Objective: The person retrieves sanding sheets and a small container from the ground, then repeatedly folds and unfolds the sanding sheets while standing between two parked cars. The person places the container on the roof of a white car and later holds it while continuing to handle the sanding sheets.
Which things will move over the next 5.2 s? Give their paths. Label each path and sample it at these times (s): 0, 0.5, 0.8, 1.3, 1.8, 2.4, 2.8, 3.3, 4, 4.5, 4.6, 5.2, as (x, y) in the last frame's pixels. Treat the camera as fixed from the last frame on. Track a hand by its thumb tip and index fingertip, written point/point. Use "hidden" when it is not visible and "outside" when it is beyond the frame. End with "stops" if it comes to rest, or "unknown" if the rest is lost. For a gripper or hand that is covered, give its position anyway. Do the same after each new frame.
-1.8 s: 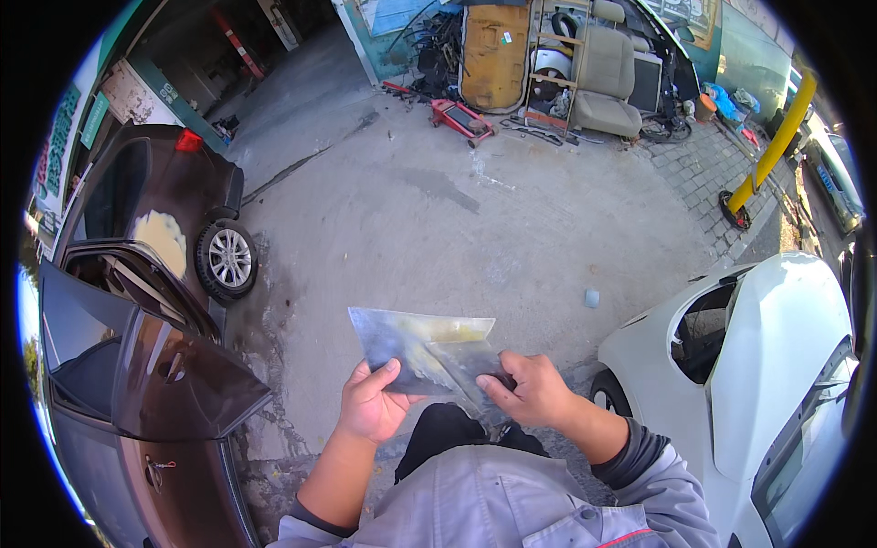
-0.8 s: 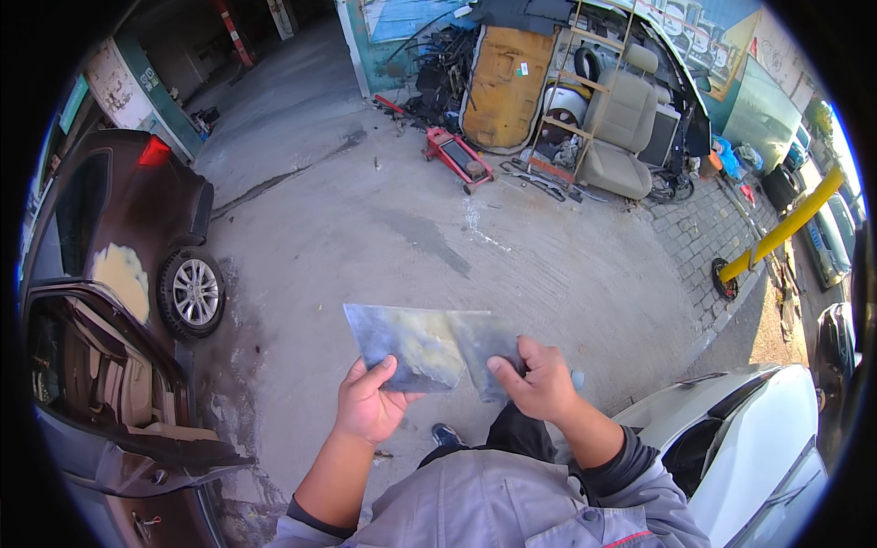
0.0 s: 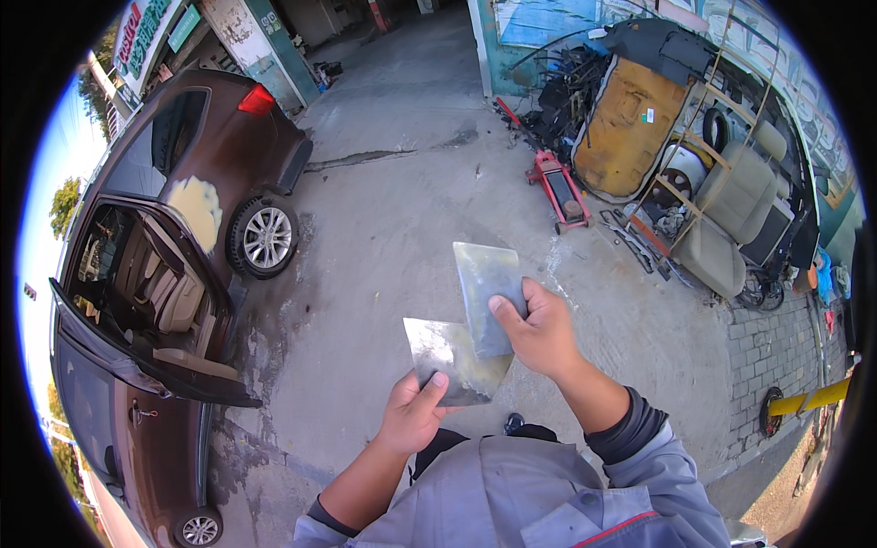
large metal putty scraper sheet: (449, 362) (454, 328) (471, 326) (453, 339) (491, 345) (546, 340) (531, 325) (507, 340) (474, 371) (376, 385) (379, 379) (330, 402)
small metal putty scraper sheet: (489, 295) (496, 346) (580, 299) (555, 355) (556, 341) (558, 322) (560, 347) (551, 382) (538, 292) (410, 291) (382, 289) (289, 370)
left hand: (437, 372)/(455, 352) (436, 339)/(452, 323) (439, 330)/(455, 315) (438, 348)/(442, 329) (491, 369)/(497, 356) (522, 374)/(547, 339) (506, 362)/(525, 329) (471, 362)/(500, 340) (443, 380)/(456, 360) (352, 395)/(361, 374) (351, 393)/(360, 372) (310, 403)/(319, 392)
right hand: (493, 308)/(507, 320) (509, 350)/(527, 355) (586, 305)/(578, 307) (560, 357)/(562, 356) (538, 336)/(539, 322) (573, 308)/(550, 318) (579, 347)/(581, 356) (583, 353)/(574, 344) (564, 301)/(554, 293) (439, 278)/(422, 276) (418, 284)/(402, 282) (302, 372)/(290, 366)

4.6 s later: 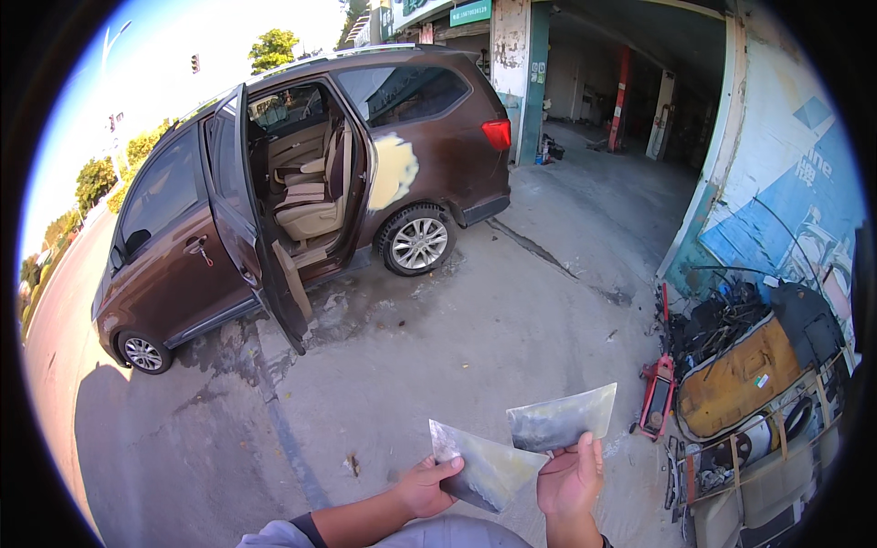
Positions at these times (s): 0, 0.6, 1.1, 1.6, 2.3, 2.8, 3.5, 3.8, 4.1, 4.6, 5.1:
large metal putty scraper sheet: (484, 464) (426, 447) (376, 387) (372, 381) (408, 397) (391, 385) (361, 403) (364, 394) (363, 392) (359, 391) (356, 389)
small metal putty scraper sheet: (563, 418) (443, 413) (457, 374) (358, 390) (442, 371) (437, 403) (416, 371) (445, 369) (398, 356) (386, 362) (372, 398)
left hand: (457, 458)/(469, 446) (409, 435)/(420, 430) (370, 397)/(372, 388) (372, 404)/(378, 395) (389, 433)/(403, 397) (370, 423)/(382, 389) (340, 423)/(355, 405) (357, 411)/(364, 398) (378, 414)/(384, 394) (365, 408)/(372, 389) (355, 403)/(358, 385)
right hand: (592, 435)/(579, 424) (459, 427)/(447, 411) (454, 376)/(453, 367) (386, 376)/(377, 364) (430, 341)/(434, 347) (434, 381)/(422, 411) (443, 388)/(438, 382) (449, 369)/(450, 359) (420, 393)/(397, 354) (404, 392)/(381, 359) (402, 419)/(374, 391)

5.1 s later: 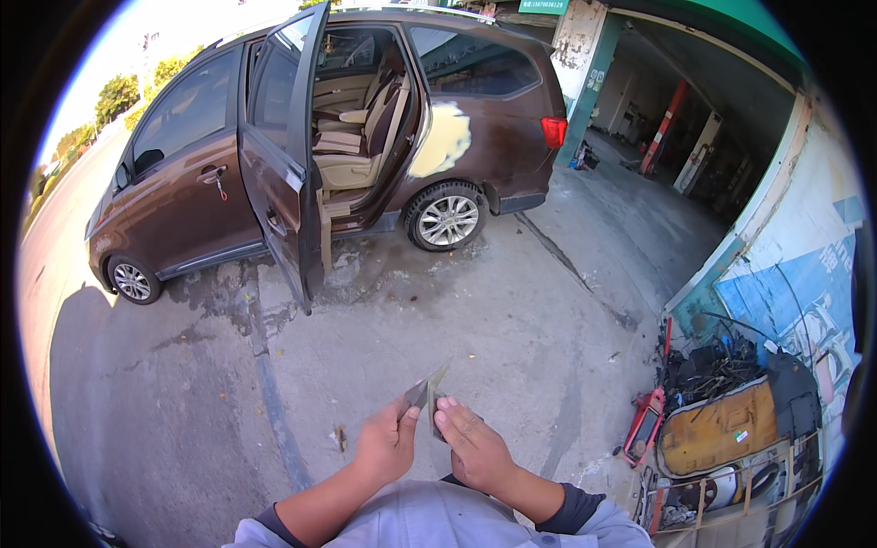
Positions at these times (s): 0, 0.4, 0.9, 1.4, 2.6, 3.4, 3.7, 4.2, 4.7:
large metal putty scraper sheet: (417, 393) (445, 392) (466, 413) (450, 395) (455, 400) (434, 425) (425, 427) (440, 402) (454, 377)
small metal putty scraper sheet: (436, 407) (486, 419) (496, 373) (494, 406) (532, 392) (485, 457) (471, 424) (505, 366) (502, 350)
left hand: (415, 411)/(417, 388) (424, 422)/(436, 395) (435, 438)/(460, 414) (425, 430)/(443, 406) (429, 434)/(447, 410) (396, 441)/(424, 425) (386, 445)/(419, 427) (384, 415)/(395, 390) (465, 390)/(468, 365)
right hand: (462, 432)/(445, 402) (488, 412)/(475, 421) (507, 366)/(490, 358) (500, 396)/(492, 381) (539, 407)/(538, 399) (518, 433)/(509, 429) (513, 413)/(505, 402) (510, 375)/(507, 375) (509, 353)/(500, 364)

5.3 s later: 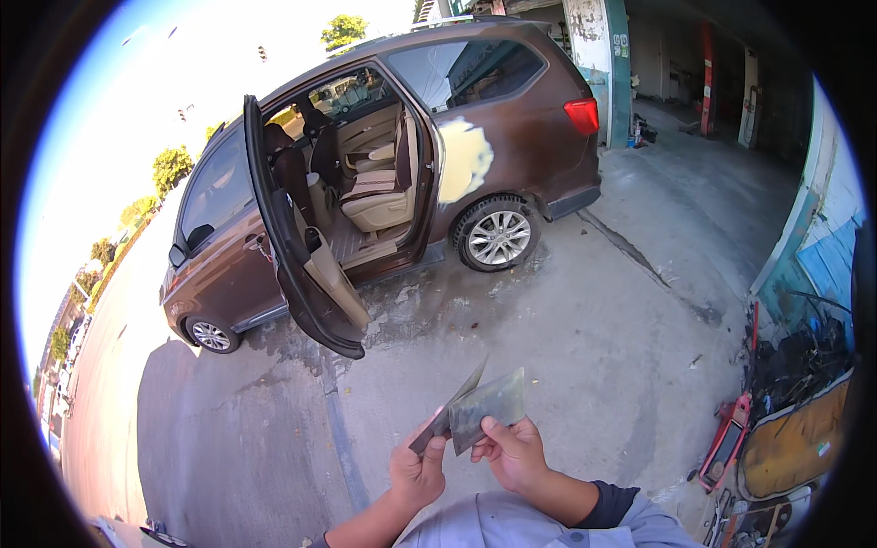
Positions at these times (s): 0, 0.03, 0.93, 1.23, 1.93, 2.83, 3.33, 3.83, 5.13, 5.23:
large metal putty scraper sheet: (441, 416) (440, 414) (480, 395) (484, 403) (468, 388) (467, 415) (451, 394) (500, 439) (480, 389) (470, 402)
small metal putty scraper sheet: (488, 408) (487, 410) (568, 394) (540, 401) (544, 400) (544, 356) (525, 371) (535, 370) (456, 414) (491, 368)
left hand: (440, 438)/(442, 411) (436, 436)/(439, 409) (467, 430)/(474, 404) (471, 435)/(477, 407) (454, 422)/(460, 398) (442, 439)/(457, 410) (445, 419)/(450, 401) (474, 436)/(487, 420) (476, 429)/(478, 414) (475, 426)/(478, 411)
right hand: (495, 412)/(489, 409) (498, 414)/(492, 409) (551, 413)/(553, 397) (530, 415)/(531, 401) (543, 416)/(543, 402) (559, 367)/(559, 359) (523, 368)/(521, 359) (563, 389)/(543, 379) (500, 404)/(494, 388) (511, 387)/(506, 378)

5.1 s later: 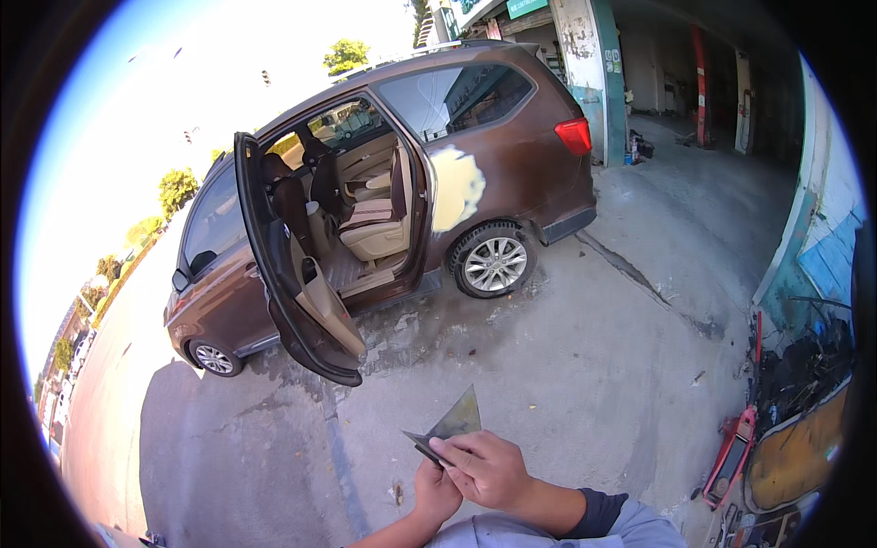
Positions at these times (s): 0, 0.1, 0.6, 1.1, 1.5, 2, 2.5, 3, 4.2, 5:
large metal putty scraper sheet: (456, 421) (446, 433) (486, 437) (493, 452) (463, 472) (486, 450) (449, 424) (454, 415) (446, 443) (440, 457)
small metal putty scraper sheet: (425, 445) (464, 401) (501, 416) (508, 400) (490, 431) (503, 397) (476, 462) (503, 444) hidden (502, 400)
left hand: (452, 458)/(455, 445) (450, 456)/(454, 442) (472, 476)/(492, 441) (468, 480)/(493, 454) (464, 471)/(481, 445) (466, 465)/(485, 444) (440, 445)/(445, 422) (442, 441)/(452, 419) (413, 469)/(441, 438) (421, 454)/(448, 440)
right hand: (468, 437)/(462, 421) (484, 419)/(479, 410) (511, 377)/(506, 375) (499, 393)/(520, 382) (488, 405)/(518, 390) (504, 389)/(525, 376) (484, 437)/(472, 441) (506, 426)/(507, 455) (534, 416)/(533, 410) (517, 404)/(505, 397)

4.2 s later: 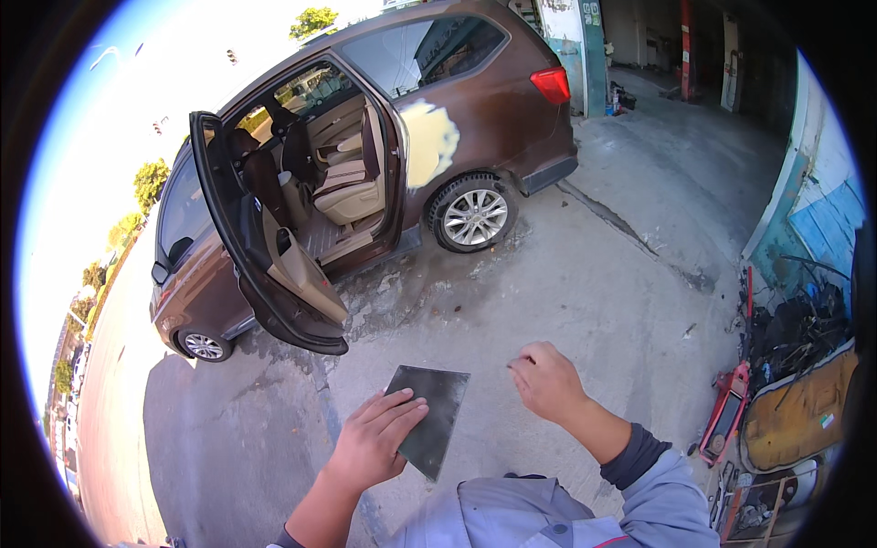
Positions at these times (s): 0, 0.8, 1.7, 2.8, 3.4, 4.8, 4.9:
large metal putty scraper sheet: (428, 414) (423, 428) (457, 434) (445, 379) (453, 401) (400, 415) (400, 418)
small metal putty scraper sheet: hidden (483, 364) (487, 363) (411, 402) (478, 415) (488, 398) (483, 401)
left hand: (396, 443)/(422, 409) (402, 427)/(431, 409) (423, 433)/(429, 411) (439, 422)/(444, 404) (439, 434)/(451, 396) (392, 425)/(395, 419) (391, 425)/(390, 413)
right hand: (520, 378)/(519, 372) (500, 368)/(487, 360) (513, 391)/(493, 376) (449, 411)/(439, 392) (479, 389)/(473, 394) (501, 383)/(497, 385) (490, 391)/(484, 394)

